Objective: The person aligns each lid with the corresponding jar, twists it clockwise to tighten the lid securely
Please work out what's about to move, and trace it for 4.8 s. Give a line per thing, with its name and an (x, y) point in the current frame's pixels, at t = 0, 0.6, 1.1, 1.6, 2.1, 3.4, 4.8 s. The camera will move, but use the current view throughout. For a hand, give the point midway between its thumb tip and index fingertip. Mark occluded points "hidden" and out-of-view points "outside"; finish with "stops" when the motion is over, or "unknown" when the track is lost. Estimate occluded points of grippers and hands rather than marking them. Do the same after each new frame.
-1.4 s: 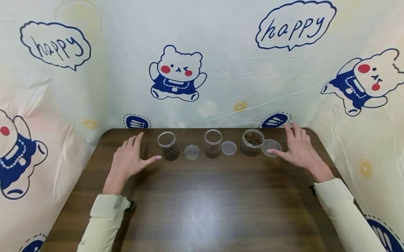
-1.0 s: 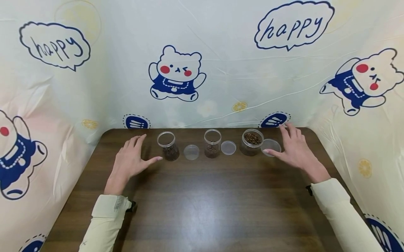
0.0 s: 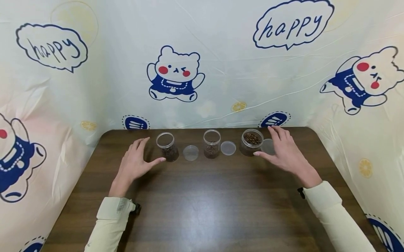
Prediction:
left hand: (150, 148) (154, 147) (155, 145) (157, 145) (161, 143) (165, 144) (165, 146)
right hand: (258, 141) (248, 144) (239, 149) (226, 153) (216, 155) (183, 158) (180, 155)

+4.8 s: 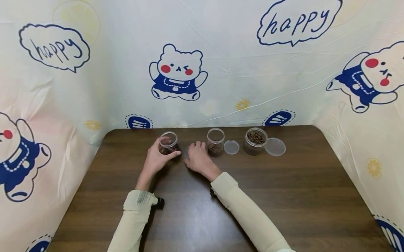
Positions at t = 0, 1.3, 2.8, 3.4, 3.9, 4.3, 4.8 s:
clear plastic jar with coffee beans: (169, 145) (166, 146) (188, 158) (196, 162) (210, 170) (213, 173) (216, 174)
round translucent plastic lid: (189, 154) (186, 159) (212, 173) (224, 177) (235, 177) stops
left hand: (168, 145) (165, 147) (187, 158) (196, 162) (210, 170) (213, 173) (215, 174)
right hand: (183, 154) (180, 162) (204, 173) (217, 178) (229, 179) stops

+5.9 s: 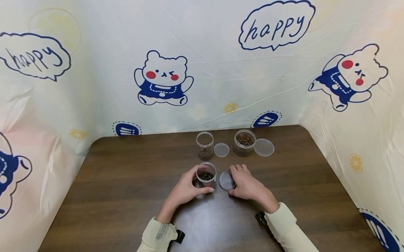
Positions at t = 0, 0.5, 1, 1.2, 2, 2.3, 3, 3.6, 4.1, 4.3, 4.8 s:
round translucent plastic lid: (227, 181) (226, 180) (227, 179) (227, 179) (224, 172) (221, 167) (210, 168) stops
right hand: (223, 182) (221, 180) (220, 179) (220, 180) (215, 173) (212, 169) (201, 170) (198, 169) stops

